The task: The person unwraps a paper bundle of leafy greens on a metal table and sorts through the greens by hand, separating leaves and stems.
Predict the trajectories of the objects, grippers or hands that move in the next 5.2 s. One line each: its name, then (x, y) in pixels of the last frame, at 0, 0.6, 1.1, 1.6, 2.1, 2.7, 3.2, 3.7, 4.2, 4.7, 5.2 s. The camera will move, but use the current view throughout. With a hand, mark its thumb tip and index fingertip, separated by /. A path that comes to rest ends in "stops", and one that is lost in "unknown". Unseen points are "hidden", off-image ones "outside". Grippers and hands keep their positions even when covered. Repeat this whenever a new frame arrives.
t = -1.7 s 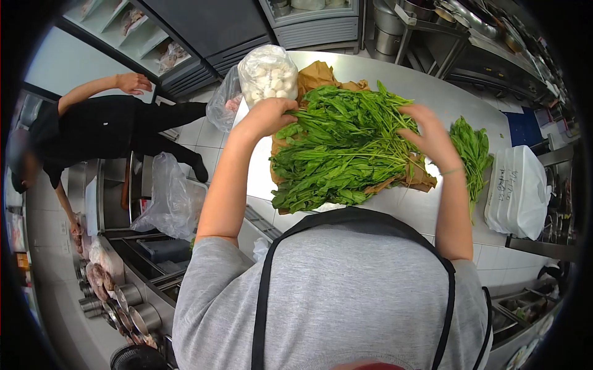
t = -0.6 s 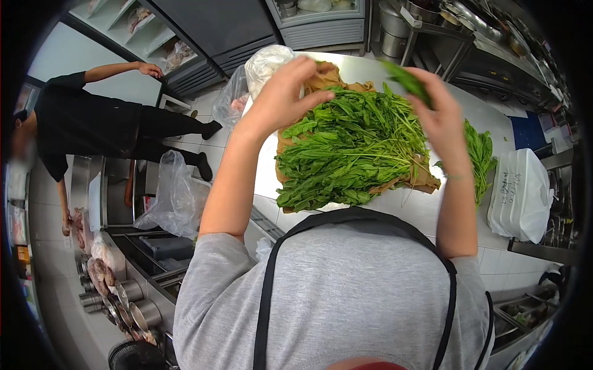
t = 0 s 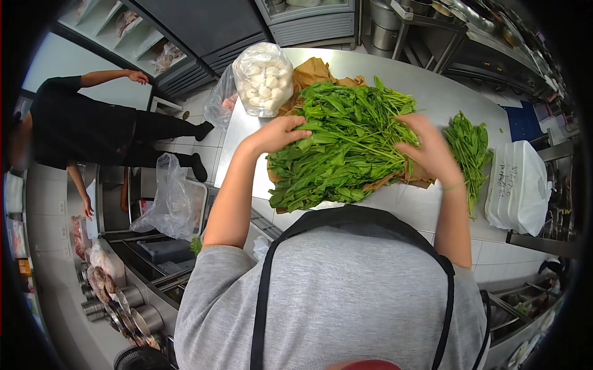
small bunch of leafy greens: hidden (306, 120) (298, 123) (299, 118) (298, 113) (438, 125) hidden hidden hidden hidden hidden
leafy green sprig: hidden hidden hidden hidden hidden hidden (345, 136) (323, 124) (316, 81) (416, 104) (467, 148)
left hand: (310, 135)/(306, 135) (282, 120)/(273, 116) (301, 142)/(302, 126) (269, 113)/(271, 104) (288, 120)/(290, 109) (324, 138)/(318, 109) (327, 143)/(318, 140) (311, 132)/(300, 130) (303, 89)/(292, 87) (318, 134)/(313, 110) (306, 156)/(303, 143)
right hand: (399, 148)/(399, 118) (357, 125)/(354, 98) (347, 156)/(341, 138) (353, 166)/(353, 149) (321, 127)/(316, 108) (450, 151)/(445, 147) (394, 144)/(394, 142) (367, 128)/(369, 103) (370, 142)/(365, 126) (440, 119)/(444, 110) (465, 158)/(474, 150)

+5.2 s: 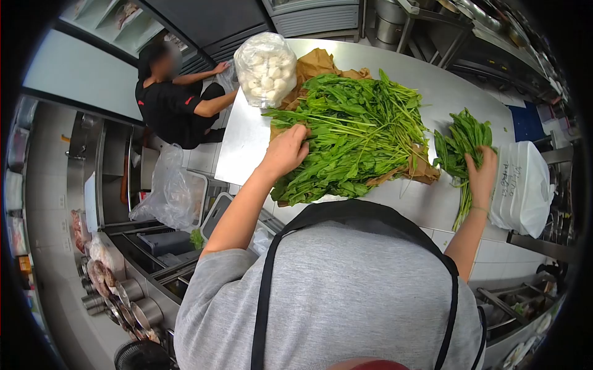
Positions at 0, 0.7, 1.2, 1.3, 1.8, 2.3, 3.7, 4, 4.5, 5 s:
bunch of long-stemmed greens: hidden (325, 126) (294, 116) (287, 117) (282, 108) (274, 105) (260, 91) (254, 93) (240, 65) (428, 71)
left hand: (309, 149)/(306, 135) (301, 137)/(302, 124) (264, 118)/(263, 108) (261, 115)/(259, 105) (259, 100)/(255, 113) (253, 94)/(254, 107) (208, 75)/(202, 89) (201, 83)/(206, 94) (222, 67)/(213, 81) (427, 86)/(424, 48)
right hand: (470, 156)/(480, 148) (366, 154)/(369, 148) (320, 136)/(317, 101) (314, 134)/(309, 104) (321, 124)/(326, 102) (315, 121)/(314, 112) (338, 123)/(337, 118) (348, 120)/(345, 119) (329, 116)/(335, 56) (416, 93)/(415, 57)

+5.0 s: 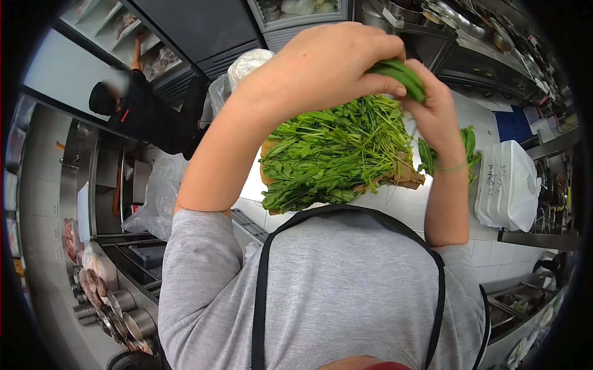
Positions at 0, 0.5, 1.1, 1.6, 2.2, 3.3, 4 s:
bunch of long-stemmed greens: (400, 78) (469, 137) hidden hidden hidden hidden hidden
handful of leafy green stalks: hidden hidden hidden hidden (327, 163) (299, 138) (307, 106)
left hand: (397, 89)/(394, 57) (284, 151)/(280, 140) (287, 165)/(281, 153) (307, 175)/(307, 155) (311, 171)/(308, 154) (267, 154)/(266, 116) (281, 118)/(260, 63)
right hand: (392, 98)/(390, 67) (467, 144)/(476, 129) (373, 163)/(364, 148) (336, 148)/(335, 133) (353, 166)/(350, 149) (335, 142)/(341, 133) (353, 127)/(351, 129)

